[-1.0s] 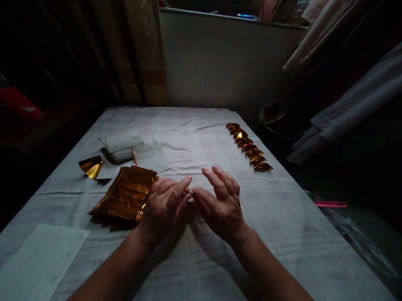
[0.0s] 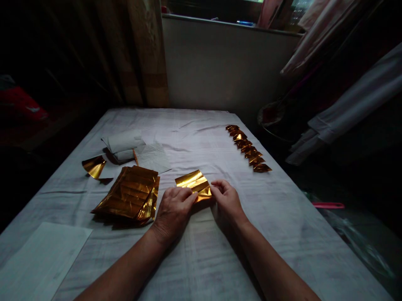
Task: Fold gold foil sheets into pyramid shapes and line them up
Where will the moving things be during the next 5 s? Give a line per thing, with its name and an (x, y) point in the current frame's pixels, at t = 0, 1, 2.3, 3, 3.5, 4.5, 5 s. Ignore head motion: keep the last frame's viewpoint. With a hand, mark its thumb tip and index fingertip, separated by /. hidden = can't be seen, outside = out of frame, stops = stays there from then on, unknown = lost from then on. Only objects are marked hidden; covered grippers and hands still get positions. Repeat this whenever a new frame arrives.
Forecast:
left hand: (194, 200)/(197, 195) (186, 196)/(183, 195) (185, 197)/(184, 186) (185, 197)/(184, 188) (184, 196)/(184, 188) (193, 210)/(193, 201) (184, 202)/(179, 185)
right hand: (210, 186)/(210, 185) (208, 192)/(207, 193) (209, 193)/(208, 196) (203, 194)/(203, 193) (206, 193)/(208, 192) (208, 191)/(208, 192) (204, 193)/(204, 184)

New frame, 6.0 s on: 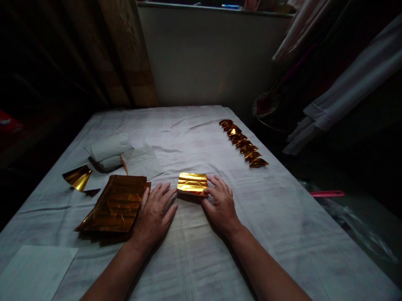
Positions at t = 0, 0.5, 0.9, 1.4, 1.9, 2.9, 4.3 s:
gold foil sheet with white backing: (192, 185) (195, 189) (194, 198) (194, 198) (189, 198) (188, 195) (188, 192)
left hand: (173, 204)/(176, 190) (176, 203)/(170, 184) (174, 206)/(178, 194) (193, 226)/(191, 199) (189, 214)/(188, 198) (183, 204)/(183, 202) (198, 224)/(196, 200)
right hand: (204, 195)/(202, 194) (207, 192)/(206, 187) (205, 192)/(204, 175) (206, 187)/(206, 172) (200, 212)/(192, 204) (200, 206)/(194, 199) (201, 192)/(197, 188)

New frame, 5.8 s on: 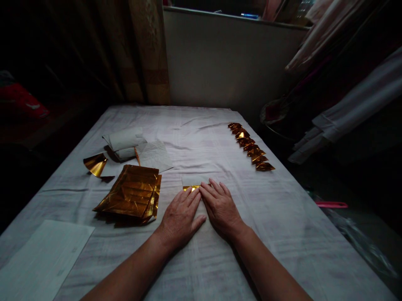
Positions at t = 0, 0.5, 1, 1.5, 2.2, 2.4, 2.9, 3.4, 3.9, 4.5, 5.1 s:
left hand: (204, 216)/(201, 193) (200, 216)/(197, 193) (194, 219)/(191, 196) (189, 218)/(185, 198) (183, 197)/(186, 187) (184, 195)/(185, 190) (187, 194)/(186, 195) (184, 199)/(184, 199) stops
right hand: (206, 198)/(198, 188) (196, 208)/(193, 190) (199, 207)/(197, 189) (199, 208)/(197, 189) (201, 205)/(200, 187) (202, 201)/(202, 187) (193, 195)/(192, 197) (193, 198)/(191, 200) (194, 196)/(194, 200) (194, 197)/(194, 199) (190, 196)/(193, 198)

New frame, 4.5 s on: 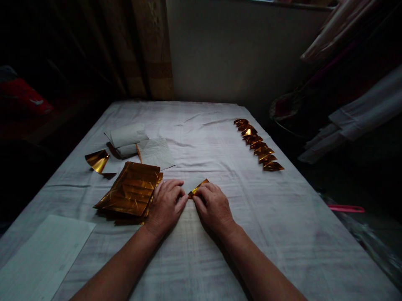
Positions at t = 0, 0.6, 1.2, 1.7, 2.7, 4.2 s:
left hand: (185, 195)/(183, 198) (186, 195)/(183, 198) (185, 195)/(184, 197) (184, 194)/(184, 197) (193, 198)/(194, 196) (196, 217)/(196, 198)
right hand: (196, 196)/(196, 198) (192, 195)/(195, 198) (197, 196)/(194, 199) (193, 203)/(187, 199) (207, 197)/(197, 191) (205, 202)/(200, 199)

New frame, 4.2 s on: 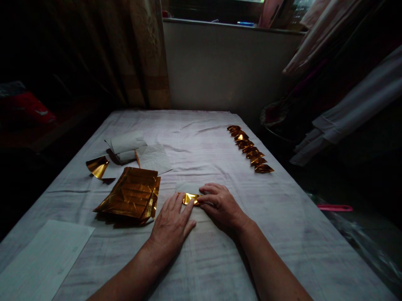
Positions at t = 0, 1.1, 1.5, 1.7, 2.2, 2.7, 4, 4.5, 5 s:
left hand: (192, 219)/(192, 200) (196, 219)/(194, 200) (196, 218)/(197, 198) (196, 219)/(198, 201) (197, 219)/(196, 201) (197, 219)/(197, 201) (196, 219)/(196, 201) (194, 219)/(196, 202) (184, 208)/(189, 200)
right hand: (201, 204)/(196, 201) (200, 195)/(200, 196) (200, 195)/(200, 196) (200, 194)/(200, 196) (199, 195)/(200, 196) (199, 196)/(200, 196) (200, 192)/(198, 192) (199, 198)/(195, 199) (192, 206)/(194, 201)

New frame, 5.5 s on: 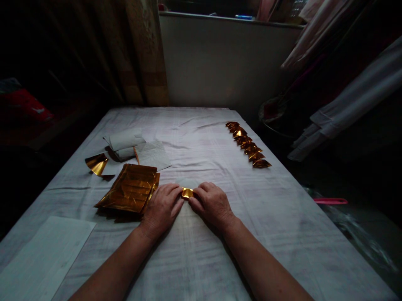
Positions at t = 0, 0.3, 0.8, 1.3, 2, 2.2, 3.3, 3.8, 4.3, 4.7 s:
left hand: (181, 198)/(183, 191) (181, 198)/(182, 196) (183, 197)/(181, 199) (181, 191)/(181, 189) (181, 191)/(180, 188) (181, 191)/(180, 188) (181, 192)/(183, 190) (181, 192)/(183, 191) (191, 205)/(197, 193) (186, 217)/(185, 197)
right hand: (190, 197)/(194, 197) (192, 197)/(194, 198) (195, 194)/(195, 198) (195, 188)/(198, 192) (195, 188)/(197, 188) (195, 188)/(197, 188) (185, 203)/(183, 185) (193, 204)/(194, 184) (192, 205)/(194, 184) unknown

